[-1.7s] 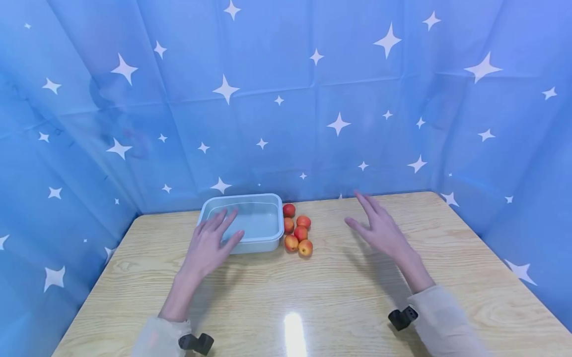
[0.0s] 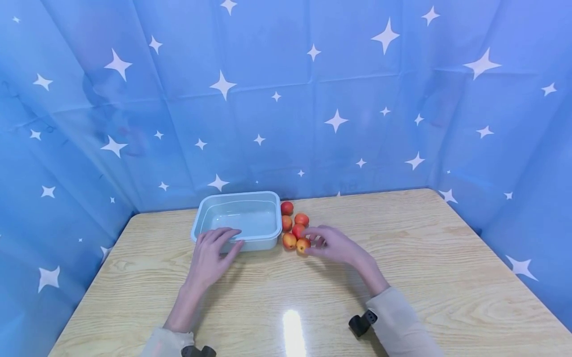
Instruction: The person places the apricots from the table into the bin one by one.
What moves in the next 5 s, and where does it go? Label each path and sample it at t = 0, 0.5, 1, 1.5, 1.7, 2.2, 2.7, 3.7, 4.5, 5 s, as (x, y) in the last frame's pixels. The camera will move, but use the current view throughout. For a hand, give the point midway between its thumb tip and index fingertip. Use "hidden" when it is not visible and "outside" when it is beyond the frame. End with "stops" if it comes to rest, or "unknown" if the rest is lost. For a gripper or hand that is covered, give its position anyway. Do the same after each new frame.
yellow-orange apricot: (303, 246) (303, 248) (304, 246) (301, 236) (299, 232) (292, 225) (282, 220) (267, 220) hidden hidden
right hand: (310, 245) (308, 250) (309, 249) (308, 237) (305, 232) (298, 225) (287, 222) (273, 222) (272, 222) (280, 216)

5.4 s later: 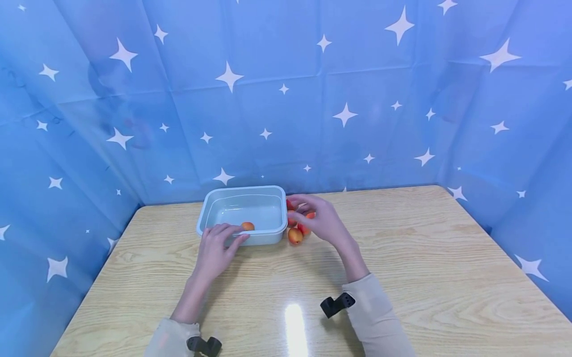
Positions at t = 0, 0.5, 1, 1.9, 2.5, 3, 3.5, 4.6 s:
red apricot: (304, 230) (304, 230) (304, 230) (303, 227) (305, 226) (307, 225) (306, 218) (292, 205)
right hand: (294, 208) (303, 207) (309, 213) (309, 225) (311, 226) (312, 225) (311, 219) (298, 207)

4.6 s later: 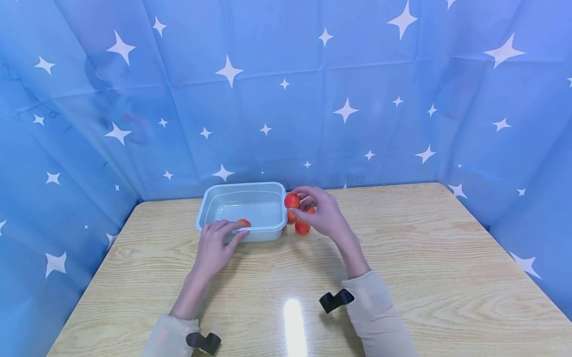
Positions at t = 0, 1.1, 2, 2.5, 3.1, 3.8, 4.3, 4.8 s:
red apricot: (292, 202) (266, 213) (259, 225) stops
right hand: (298, 204) (271, 215) (275, 214) (281, 213) (292, 209) (305, 210) (307, 219) (306, 228)

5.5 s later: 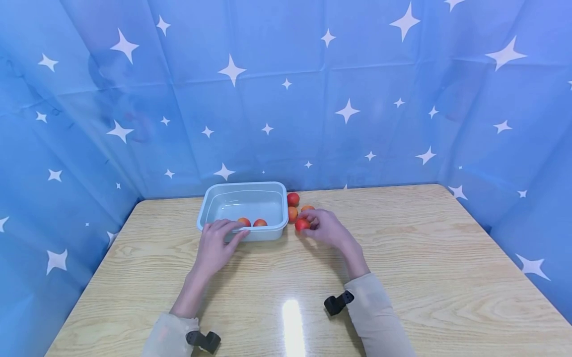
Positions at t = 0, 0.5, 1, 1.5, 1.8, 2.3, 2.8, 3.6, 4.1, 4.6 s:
red and orange apricot: (302, 224) (301, 213) (297, 203) (290, 204) (281, 204) (268, 207) (255, 213) (266, 222) stops
right hand: (307, 227) (305, 213) (303, 204) (294, 205) (286, 205) (271, 208) (262, 211) (270, 208) (282, 203) (297, 197)

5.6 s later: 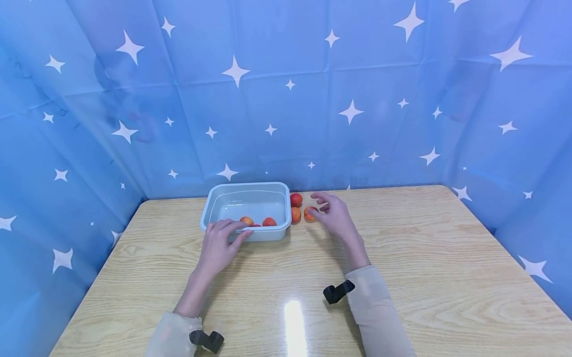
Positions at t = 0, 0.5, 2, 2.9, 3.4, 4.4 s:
orange apricot: (310, 214) (311, 212) (311, 200) (292, 196) (277, 201) (257, 214)
right hand: (316, 203) (315, 212) (315, 199) (295, 196) (281, 201) (266, 208)

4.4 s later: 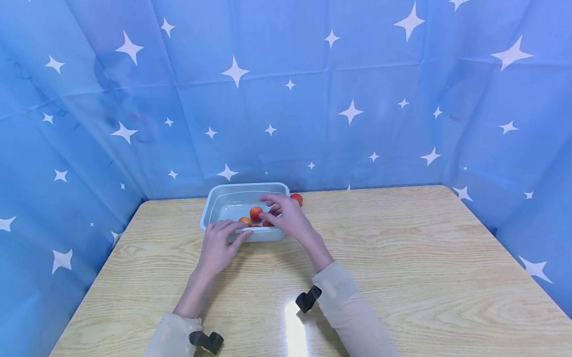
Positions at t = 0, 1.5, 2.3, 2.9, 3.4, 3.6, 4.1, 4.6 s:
orange apricot: (296, 215) (296, 215) (296, 215) (295, 214) (296, 214) (297, 213) (303, 202) (296, 192)
right hand: (266, 209) (302, 193) (303, 206) (297, 214) (299, 215) (301, 213) (307, 202) (299, 192)

